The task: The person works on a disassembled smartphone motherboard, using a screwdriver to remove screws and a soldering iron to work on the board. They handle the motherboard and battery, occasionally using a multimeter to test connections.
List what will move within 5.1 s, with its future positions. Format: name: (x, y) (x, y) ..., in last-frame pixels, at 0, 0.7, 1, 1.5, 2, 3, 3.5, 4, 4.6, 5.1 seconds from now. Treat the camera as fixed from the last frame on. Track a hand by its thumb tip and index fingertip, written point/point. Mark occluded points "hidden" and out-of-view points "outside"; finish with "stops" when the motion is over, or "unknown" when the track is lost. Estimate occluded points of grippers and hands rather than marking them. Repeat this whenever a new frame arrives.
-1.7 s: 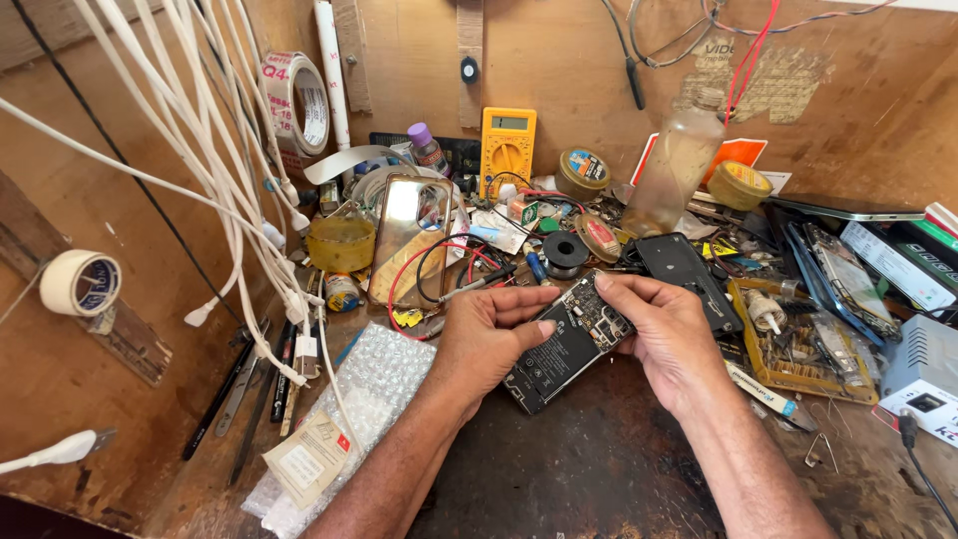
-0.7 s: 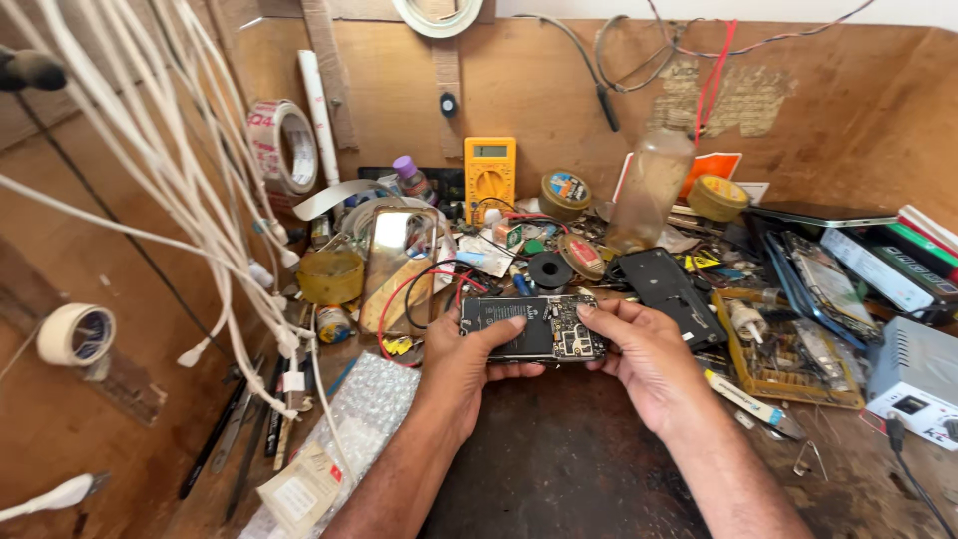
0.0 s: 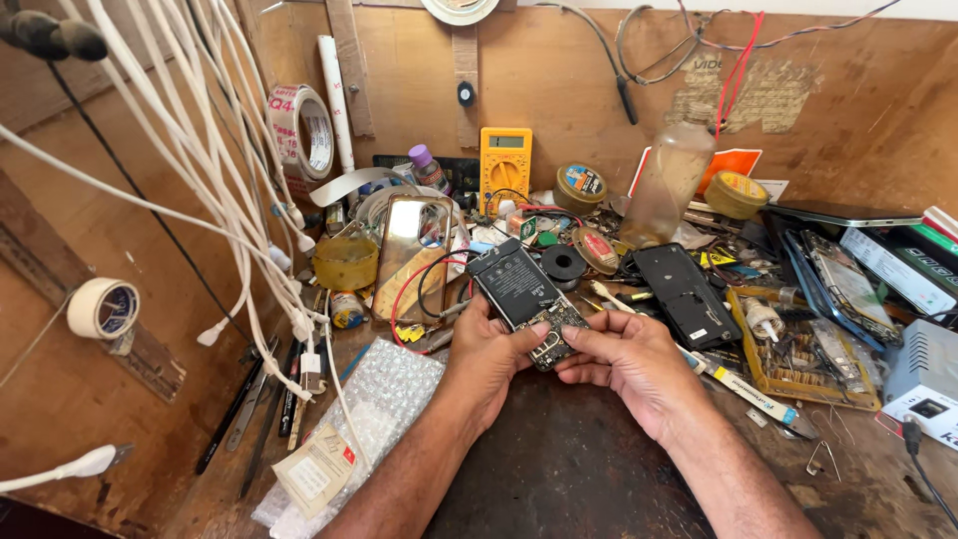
opened smartphone body with black battery: (528, 304) (529, 297) (532, 303) (524, 309) (520, 309) (520, 313) (516, 312) (525, 282) (557, 321) (554, 347)
small black phone motherboard: (554, 334) (547, 331) (551, 336) (532, 340) (530, 338) (529, 339) (526, 339) (558, 304) (581, 283) (561, 298)
left hand: (544, 327)/(526, 286) (541, 326)/(533, 293) (539, 317)/(539, 296) (508, 298)/(528, 305) (510, 301)/(527, 305) (512, 304)/(531, 308) (507, 301)/(528, 305) (510, 291)/(523, 283) (529, 284)/(544, 304) (553, 334)/(557, 294)
right hand: (572, 329)/(574, 331) (581, 324)/(575, 335) (577, 326)/(585, 314) (547, 370)/(533, 340) (554, 370)/(531, 348) (552, 376)/(530, 352) (538, 367)/(531, 338) (570, 341)/(559, 346) (616, 289)/(604, 283) (572, 306)/(581, 275)

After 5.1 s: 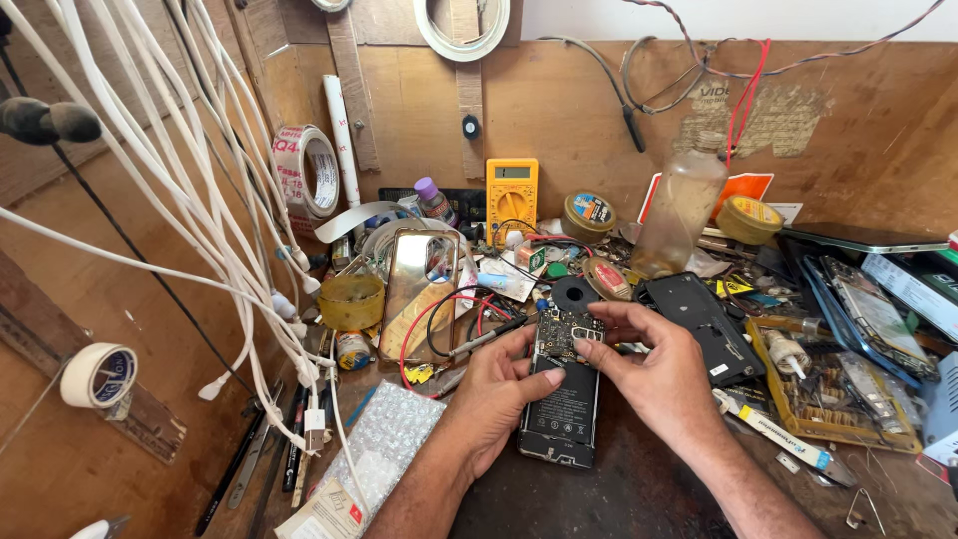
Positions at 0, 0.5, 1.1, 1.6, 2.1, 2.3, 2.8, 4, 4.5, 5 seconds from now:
small black phone motherboard: (569, 337) (567, 336) (570, 338) (618, 318) (650, 337) (664, 376) (643, 389) (648, 387) (651, 393) (635, 388)
left hand: (562, 376)/(564, 332) (558, 378)/(563, 331) (559, 380)/(564, 330) (560, 379)/(561, 332) (556, 378)/(554, 332) (557, 378)/(557, 333) (556, 379)/(559, 331) (559, 380)/(566, 335) (556, 379)/(561, 335) (536, 317)/(558, 330)
right hand: (580, 345)/(588, 312) (580, 353)/(592, 321) (594, 338)/(602, 311) (645, 303)/(640, 296) (660, 303)/(643, 309) (634, 309)/(628, 330) (597, 322)/(600, 325) (592, 331)/(590, 328) (607, 337)/(603, 312) (592, 321)/(588, 324)

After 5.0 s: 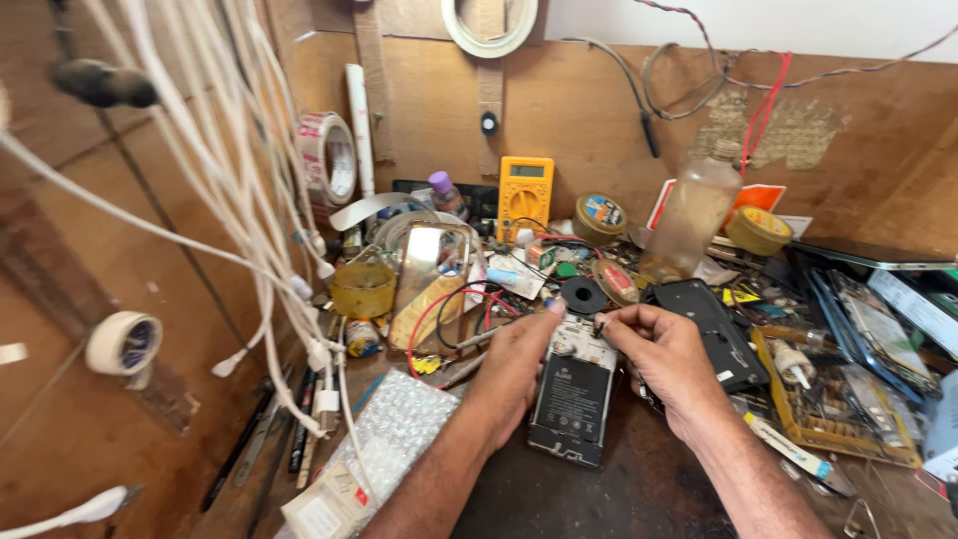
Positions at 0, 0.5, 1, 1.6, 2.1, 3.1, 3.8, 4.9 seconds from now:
left hand: (552, 317)/(573, 330) (586, 335)/(582, 318) (587, 339)/(580, 319) (582, 336)/(579, 318) (592, 351)/(581, 316) stops

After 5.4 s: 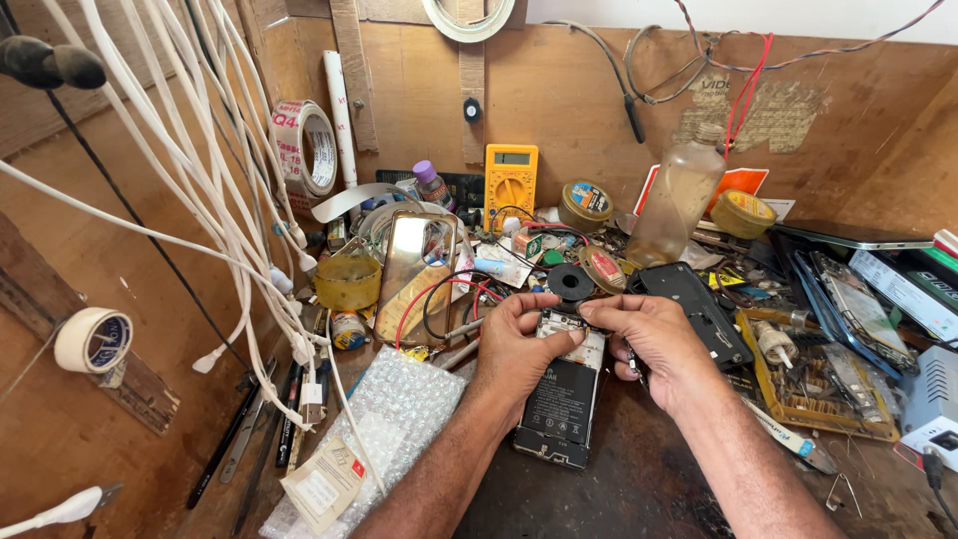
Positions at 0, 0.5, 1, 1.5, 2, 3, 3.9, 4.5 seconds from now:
small black phone motherboard: (638, 367) (634, 370) (640, 367) (674, 383) (667, 435) (662, 431) (622, 337) (615, 338)
left hand: (578, 335)/(557, 300) (579, 337)/(555, 299) (579, 335)/(552, 299) (576, 337)/(554, 300) (576, 337)/(554, 303) (531, 298)/(550, 303) (541, 304)/(560, 309) (549, 308)/(561, 314)
right hand: (589, 314)/(583, 314) (590, 316)/(585, 314) (592, 310)/(585, 315) (632, 305)/(623, 332) (631, 321)/(624, 352) (645, 465)/(667, 407) (641, 346)/(635, 330) (638, 332)/(628, 321)

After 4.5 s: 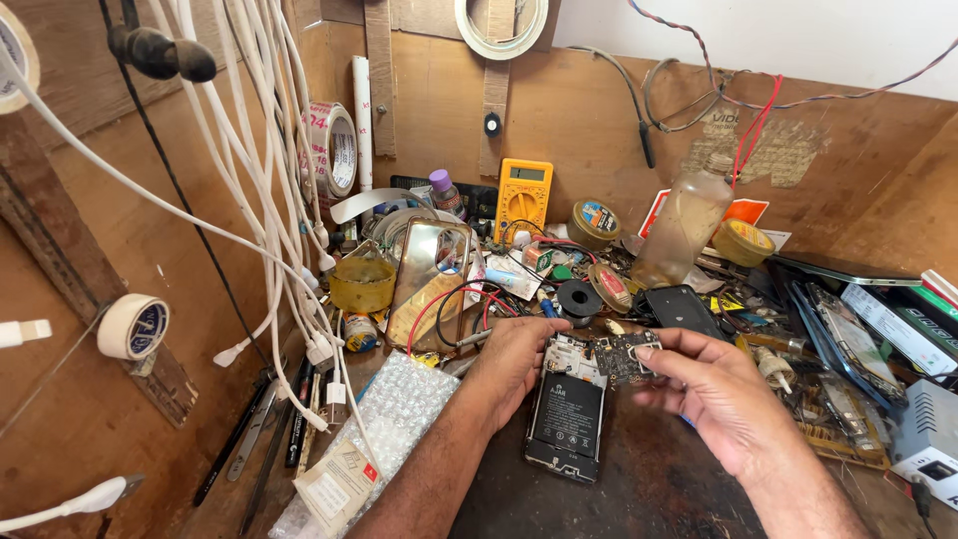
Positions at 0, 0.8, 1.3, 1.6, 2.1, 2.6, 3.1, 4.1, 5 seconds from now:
small black phone motherboard: (624, 356) (613, 348) (613, 342) (630, 339) (609, 350) (649, 414) (647, 363) (596, 349) (582, 353)
left hand: (562, 323)/(572, 330) (554, 358)/(577, 331) (567, 357)/(577, 328) (578, 345)/(577, 331) (560, 347)/(576, 331) (555, 345)/(573, 330) (553, 340)/(564, 320) stops
right hand: (648, 352)/(637, 341) (639, 344)/(629, 333) (646, 343)/(636, 331) (664, 338)/(656, 328) (639, 348)/(633, 338) (673, 394)/(668, 394) (676, 364)/(671, 357) (629, 337)/(626, 334) (613, 341)/(608, 335)

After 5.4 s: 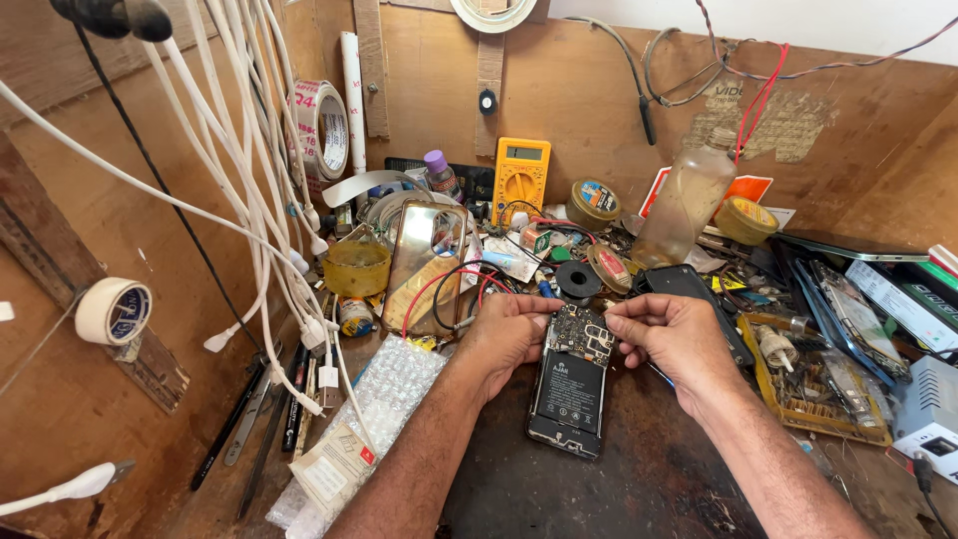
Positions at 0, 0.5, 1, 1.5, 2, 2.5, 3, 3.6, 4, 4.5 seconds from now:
left hand: (546, 319)/(563, 307) (547, 320)/(564, 307) (549, 321)/(564, 309) (547, 321)/(564, 308) (549, 320)/(564, 302) (544, 325)/(567, 308) (549, 322)/(568, 305) (549, 318)/(569, 305) (551, 308)/(569, 306) (567, 304)/(567, 306)

